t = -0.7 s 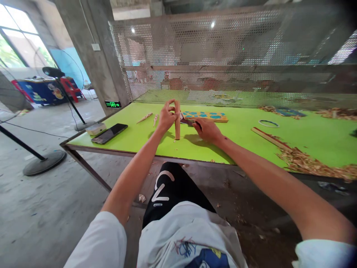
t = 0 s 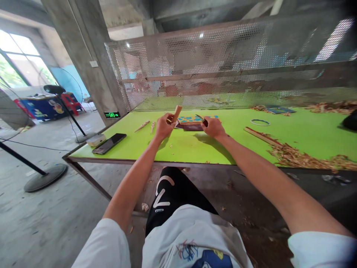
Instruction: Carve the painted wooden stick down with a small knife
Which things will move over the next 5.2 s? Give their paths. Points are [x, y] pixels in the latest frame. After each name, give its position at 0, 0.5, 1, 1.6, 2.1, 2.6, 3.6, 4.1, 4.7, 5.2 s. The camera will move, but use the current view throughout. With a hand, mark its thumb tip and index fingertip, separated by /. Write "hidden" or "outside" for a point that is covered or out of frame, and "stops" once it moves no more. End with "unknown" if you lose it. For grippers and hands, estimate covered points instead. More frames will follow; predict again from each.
wooden stick: [175, 116] [178, 120] [183, 122] [184, 122] [183, 123] [184, 125] [180, 118] [179, 118] [175, 120] [173, 130]
small knife: [203, 120] [198, 122] [198, 122] [198, 122] [198, 122] [193, 128] [202, 117] [201, 118] [195, 125] [182, 138]
left hand: [176, 124]/[175, 118] [174, 125]/[177, 120] [172, 125]/[177, 122] [173, 124]/[178, 122] [173, 124]/[178, 122] [175, 125]/[179, 125] [162, 112]/[163, 114] [162, 114]/[163, 113] [160, 113]/[160, 112] [166, 110]/[166, 108]
right hand: [202, 124]/[202, 121] [197, 124]/[197, 122] [196, 124]/[196, 123] [196, 124]/[197, 124] [196, 124]/[197, 124] [189, 129]/[187, 124] [196, 119]/[199, 120] [195, 121]/[199, 122] [190, 128]/[194, 127] [179, 142]/[183, 141]

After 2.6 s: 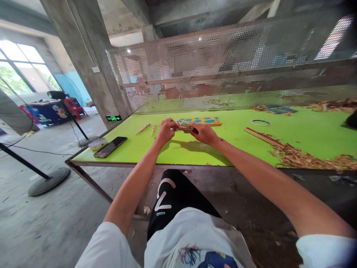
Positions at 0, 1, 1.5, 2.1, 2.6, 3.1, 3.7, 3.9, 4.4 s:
wooden stick: [184, 127] [180, 120] [179, 121] [175, 123] [173, 132] [177, 127] [175, 122] [173, 122] [177, 124]
small knife: [194, 130] [202, 119] [200, 120] [195, 127] [182, 140] [182, 138] [182, 143] [180, 143] [179, 140]
left hand: [175, 127]/[179, 127] [162, 115]/[164, 117] [162, 117]/[163, 115] [160, 116]/[160, 114] [166, 113]/[166, 110] [182, 101]/[181, 112] [181, 107]/[177, 110] [177, 109]/[180, 106] [181, 109]/[184, 109]
right hand: [189, 131]/[187, 126] [196, 121]/[199, 122] [195, 123]/[199, 124] [190, 130]/[194, 129] [180, 144]/[183, 143] [183, 140]/[183, 142] [181, 143]/[183, 145] [181, 143]/[182, 144] [181, 140]/[181, 141]

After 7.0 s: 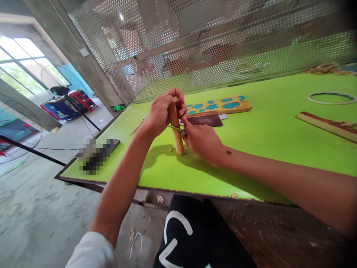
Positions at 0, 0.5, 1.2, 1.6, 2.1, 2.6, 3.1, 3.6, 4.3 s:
wooden stick: [177, 128] [173, 128] [176, 129] [176, 129] [173, 129] [174, 129] [174, 129] [171, 131] [170, 131]
small knife: [182, 131] [185, 141] [182, 131] [183, 133] [187, 136] [185, 141] [183, 133] [184, 144] [184, 141]
left hand: [178, 94]/[181, 99] [169, 92]/[173, 99] [178, 97]/[181, 103] [174, 93]/[176, 99] [171, 98]/[171, 101] [171, 93]/[172, 100] [170, 92]/[171, 102] [165, 93]/[164, 103] [163, 98]/[160, 105]
right hand: [185, 133]/[185, 126] [190, 141]/[190, 141] [188, 130]/[187, 129] [188, 135]/[189, 134] [189, 137]/[191, 136] [189, 140]/[189, 140] [186, 134]/[187, 133] [190, 144]/[191, 144] [188, 142]/[190, 142]

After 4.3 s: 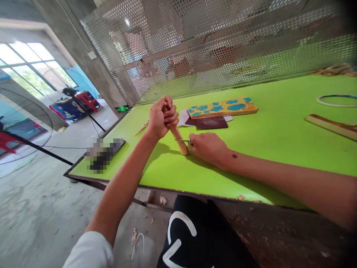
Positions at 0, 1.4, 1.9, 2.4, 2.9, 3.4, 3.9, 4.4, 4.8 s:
small knife: [189, 142] [189, 151] [195, 149] [186, 149] [193, 150] [195, 152] [191, 152] [195, 151] [189, 150]
left hand: [170, 99]/[167, 106] [163, 103]/[159, 109] [164, 102]/[160, 109] [164, 103]/[159, 110] [164, 103]/[158, 110] [165, 103]/[160, 110] [163, 102]/[159, 111] [163, 101]/[161, 108] [162, 103]/[158, 111]
right hand: [193, 143]/[194, 143] [200, 149]/[199, 153] [202, 149]/[203, 150] [193, 148]/[193, 150] [203, 150]/[202, 154] [209, 151]/[207, 156] [204, 153]/[201, 157] [200, 149]/[202, 151] [196, 151]/[198, 153]

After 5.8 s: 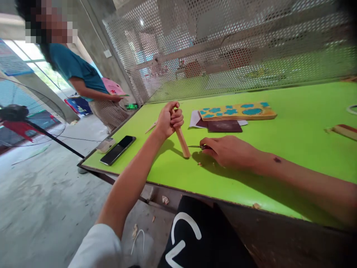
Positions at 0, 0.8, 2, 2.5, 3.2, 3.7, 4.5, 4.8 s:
small knife: [201, 147] [190, 149] [202, 157] [195, 142] [191, 137] [192, 142] [196, 144] [193, 136]
left hand: [178, 102]/[177, 108] [176, 102]/[172, 109] [176, 102]/[173, 110] [182, 98]/[187, 100] [189, 98]/[189, 104] [182, 100]/[181, 103] [181, 100]/[181, 104] [189, 100]/[189, 105]
right hand: [205, 150]/[205, 148] [196, 154]/[194, 152] [205, 159]/[210, 163] [198, 146]/[199, 144] [194, 144]/[194, 141] [195, 147]/[194, 145] [199, 148]/[200, 147] [195, 142]/[195, 138]

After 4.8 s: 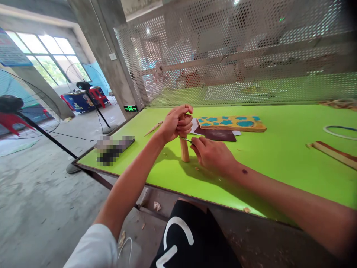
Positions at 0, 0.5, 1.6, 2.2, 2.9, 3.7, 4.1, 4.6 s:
small knife: [191, 141] [190, 142] [194, 152] [189, 151] [192, 158] [188, 155] [191, 159] [197, 160]
left hand: [190, 108]/[190, 113] [189, 108]/[188, 113] [180, 109]/[181, 112] [182, 109]/[182, 112] [176, 111]/[175, 114] stops
right hand: [193, 147]/[193, 144] [192, 149]/[191, 146] [195, 155]/[197, 156] [191, 156]/[193, 157] [194, 162]/[198, 164] [190, 158]/[191, 158] [195, 162]/[198, 165] [201, 163]/[206, 166]

